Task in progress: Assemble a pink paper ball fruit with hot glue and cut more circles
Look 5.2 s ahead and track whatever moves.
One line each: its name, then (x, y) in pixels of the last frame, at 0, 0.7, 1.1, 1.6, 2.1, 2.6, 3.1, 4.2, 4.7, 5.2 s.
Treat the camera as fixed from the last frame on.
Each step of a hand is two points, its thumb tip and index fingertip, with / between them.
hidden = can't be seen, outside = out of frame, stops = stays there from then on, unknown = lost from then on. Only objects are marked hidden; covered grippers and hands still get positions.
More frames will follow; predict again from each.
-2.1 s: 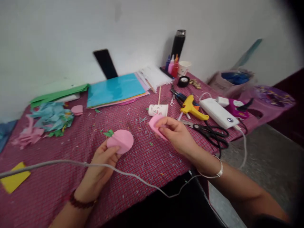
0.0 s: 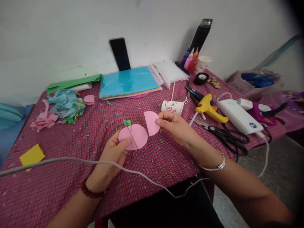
folded pink paper semicircle: (152, 123) (154, 121) (158, 121) (151, 128) (148, 134) (145, 137) stops
left hand: (135, 137)/(133, 130) (135, 137)/(133, 129) (134, 137)/(132, 129) (136, 137)/(133, 130) (137, 137)/(137, 131) (138, 139)/(138, 134) stops
right hand: (155, 122)/(160, 126) (156, 119)/(161, 125) (161, 116)/(158, 119) (153, 124)/(156, 124) (148, 129)/(154, 130) (146, 132)/(150, 133) (145, 131)/(150, 133) (145, 133)/(151, 133) (145, 133)/(151, 133) (143, 137)/(146, 126)

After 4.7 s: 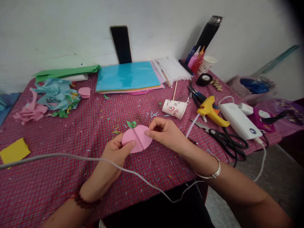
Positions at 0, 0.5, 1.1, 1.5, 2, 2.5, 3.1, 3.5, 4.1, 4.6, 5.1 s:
pink paper fruit with green leaves: (136, 138) (136, 138) (137, 140) (140, 143) (137, 144) (131, 143) (134, 140) (137, 145) (137, 144) (132, 144) (132, 147)
folded pink paper semicircle: (144, 136) (144, 137) (145, 140) (147, 145) (145, 145) hidden hidden hidden hidden hidden hidden
yellow hot glue gun: (209, 109) (209, 109) (209, 109) (209, 109) (209, 109) (209, 109) (208, 108) (238, 95) (174, 143) (180, 136) (190, 134)
left hand: (139, 140)/(138, 133) (138, 140)/(139, 133) (140, 144)/(140, 139) (141, 146)/(142, 141) (145, 144)/(139, 136) (137, 141)/(131, 136) (136, 137)/(134, 134) (135, 135)/(134, 136) (137, 140)/(135, 140) (132, 140)/(130, 126) (118, 152)/(118, 158)
right hand: (145, 133)/(151, 133) (143, 137)/(146, 125) (140, 140)/(145, 138) (139, 139)/(147, 141) (139, 140)/(146, 143) (152, 143)/(151, 137) (209, 115)/(211, 103) (234, 104)/(252, 86) (173, 154)/(166, 130) (181, 145)/(171, 126) (188, 141)/(177, 126)

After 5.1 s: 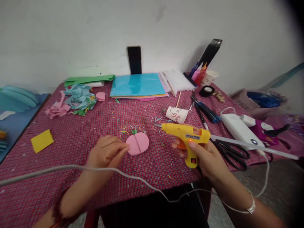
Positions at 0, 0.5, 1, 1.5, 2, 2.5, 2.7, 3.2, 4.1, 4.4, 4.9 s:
pink paper fruit with green leaves: (137, 143) (137, 143) (143, 141) (152, 135) (147, 137) (147, 139) (146, 136) (146, 136) (145, 135) stops
yellow hot glue gun: (188, 136) (171, 143) (183, 144) (189, 140) (186, 145) (183, 144) (184, 144) (179, 145) (179, 148) (177, 152) (177, 152)
left hand: (126, 146)/(125, 151) (128, 142)/(124, 139) (141, 140)/(135, 144) (151, 130)/(149, 129) (141, 131)/(138, 136) (141, 133)/(140, 136) (141, 131)/(139, 133) (142, 130)/(139, 134) (142, 129)/(138, 132) (141, 127)/(136, 131) (140, 127)/(136, 131)
right hand: (185, 141)/(178, 129) (171, 150)/(165, 136) (181, 152)/(175, 136) (185, 150)/(183, 130) (180, 156)/(180, 133) (177, 153)/(176, 136) (177, 153)/(176, 137) (174, 156)/(171, 138) (174, 161)/(171, 140) (174, 165)/(169, 144) (173, 164)/(170, 145)

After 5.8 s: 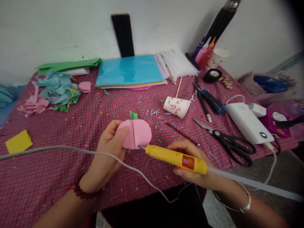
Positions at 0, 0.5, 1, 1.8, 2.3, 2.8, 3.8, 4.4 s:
pink paper fruit with green leaves: (134, 134) (135, 134) (138, 140) (133, 132) (137, 137) (137, 138) (135, 133) (135, 137)
yellow hot glue gun: (178, 160) (185, 149) (183, 150) (181, 159) (189, 152) (190, 155) (185, 155) (182, 158)
left hand: (130, 125)/(126, 130) (131, 126)/(127, 130) (134, 131)/(129, 135) (129, 124)/(125, 128) (134, 128)/(128, 131) (134, 128)/(129, 131) (132, 127)/(128, 128) (133, 130)/(130, 128)
right hand: (172, 172)/(168, 150) (177, 159)/(177, 136) (176, 162)/(177, 137) (175, 169)/(173, 147) (180, 163)/(184, 140) (181, 166)/(182, 143) (178, 168)/(177, 145) (174, 169)/(172, 148)

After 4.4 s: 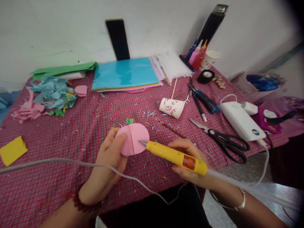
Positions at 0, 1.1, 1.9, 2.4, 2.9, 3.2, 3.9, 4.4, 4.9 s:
pink paper fruit with green leaves: (132, 139) (135, 142) (138, 140) (135, 141) (132, 142) (122, 134) (120, 125) (121, 124) (130, 127)
yellow hot glue gun: (178, 158) (207, 157) (180, 147) (212, 109) (206, 110) stops
left hand: (129, 133)/(127, 131) (133, 133)/(134, 131) (133, 139)/(135, 135) unknown
right hand: (170, 169)/(168, 148) (195, 159)/(187, 151) (175, 157)/(173, 138) (205, 116)/(210, 99) (195, 119)/(192, 105) (142, 149)/(145, 154) (133, 147)/(122, 143) (135, 145)/(123, 136) (140, 133)/(142, 136)

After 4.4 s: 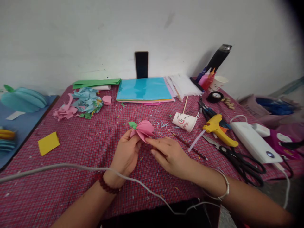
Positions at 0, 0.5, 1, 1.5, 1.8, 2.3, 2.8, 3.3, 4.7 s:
pink paper fruit with green leaves: (143, 130) (150, 133) (157, 137) (157, 134) (156, 134) (156, 134) (152, 137) (151, 136) (161, 147)
left hand: (145, 132)/(142, 133) (152, 136)/(153, 129) (163, 151)/(163, 138) (159, 148)/(160, 142) (158, 148)/(159, 141) (159, 147)/(158, 139) (156, 142)/(153, 138) (152, 138)/(155, 144) (157, 150)/(158, 152)
right hand: (153, 150)/(144, 141) (159, 140)/(159, 143) (161, 133)/(160, 135) (162, 134)/(160, 130) (162, 136)/(159, 129) (162, 136)/(159, 130) (159, 140)/(156, 134) (161, 148)/(152, 137) (163, 145)/(161, 136)

